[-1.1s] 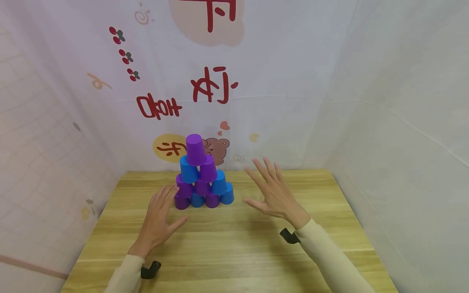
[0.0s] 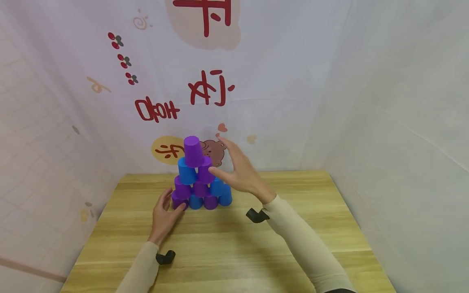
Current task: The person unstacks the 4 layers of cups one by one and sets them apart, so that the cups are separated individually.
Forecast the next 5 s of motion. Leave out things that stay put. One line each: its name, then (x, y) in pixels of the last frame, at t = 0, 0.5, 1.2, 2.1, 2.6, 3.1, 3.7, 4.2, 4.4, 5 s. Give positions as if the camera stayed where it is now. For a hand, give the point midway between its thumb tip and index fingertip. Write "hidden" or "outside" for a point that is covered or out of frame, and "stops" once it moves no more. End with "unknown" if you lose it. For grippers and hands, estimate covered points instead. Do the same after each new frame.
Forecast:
purple plastic cup: (193, 151) (193, 151) (193, 151) (196, 147) (213, 147) (242, 155) (254, 178) (256, 186) (256, 189) (256, 190)
right hand: (212, 153) (200, 147) (190, 143) (194, 142) (213, 143) (244, 152) (256, 176) (258, 185) (258, 187) (258, 190)

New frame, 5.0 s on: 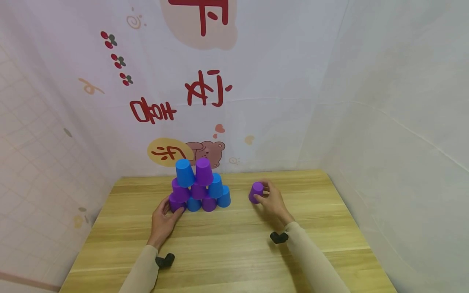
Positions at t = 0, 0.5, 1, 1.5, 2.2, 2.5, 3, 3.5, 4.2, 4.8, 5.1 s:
purple plastic cup: (204, 171) (204, 171) (204, 171) (204, 171) (204, 171) (204, 171) (204, 171) (203, 169) (207, 168) (230, 168) (242, 169)
right hand: (257, 190) (256, 187) (253, 179) (243, 169) (218, 157) (209, 159) (201, 163) (200, 165) (204, 165) (229, 164) (242, 165)

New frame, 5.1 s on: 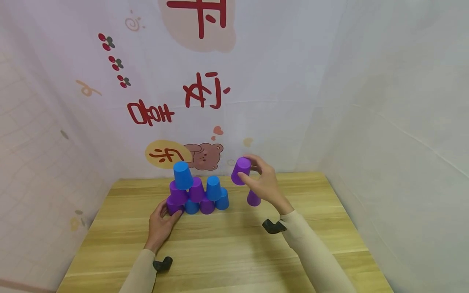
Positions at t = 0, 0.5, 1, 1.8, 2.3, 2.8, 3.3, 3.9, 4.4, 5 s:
purple plastic cup: (240, 171) (259, 172) (272, 176) (271, 190) (268, 194) stops
right hand: (240, 167) (260, 167) (273, 172) (272, 187) (270, 191) (270, 192) (270, 191) (266, 179) (250, 170) (221, 162)

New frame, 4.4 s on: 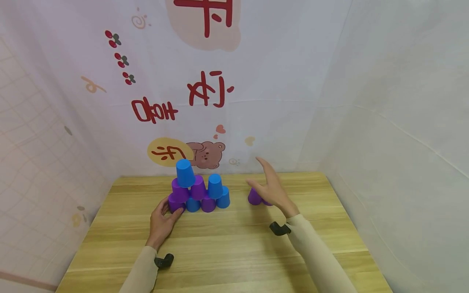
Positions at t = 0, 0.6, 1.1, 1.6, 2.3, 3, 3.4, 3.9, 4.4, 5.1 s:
blue plastic cup: (185, 173) (185, 173) (185, 173) (185, 173) (184, 171) (185, 171) (196, 170) (220, 169) (246, 169) (275, 172)
right hand: (252, 169) (224, 160) (202, 161) (186, 165) (181, 166) (183, 166) (195, 165) (220, 165) (248, 166) (278, 170)

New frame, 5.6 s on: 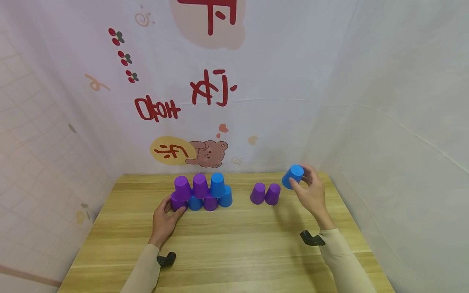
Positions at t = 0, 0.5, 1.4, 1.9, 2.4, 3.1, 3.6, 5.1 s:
blue plastic cup: (292, 177) (292, 185) (287, 194) stops
right hand: (296, 173) (296, 182) (290, 192) (290, 192) (290, 189) (278, 179) (262, 175) (215, 177)

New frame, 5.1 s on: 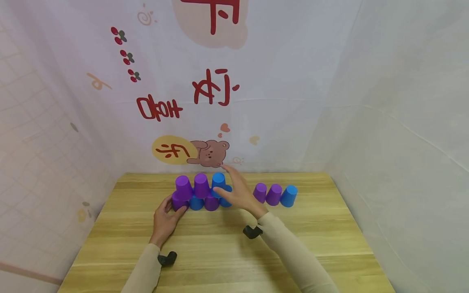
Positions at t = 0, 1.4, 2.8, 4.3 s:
blue plastic cup: (218, 182) (226, 183) (262, 182) (261, 200)
right hand: (216, 177) (224, 180) (263, 180) (262, 197)

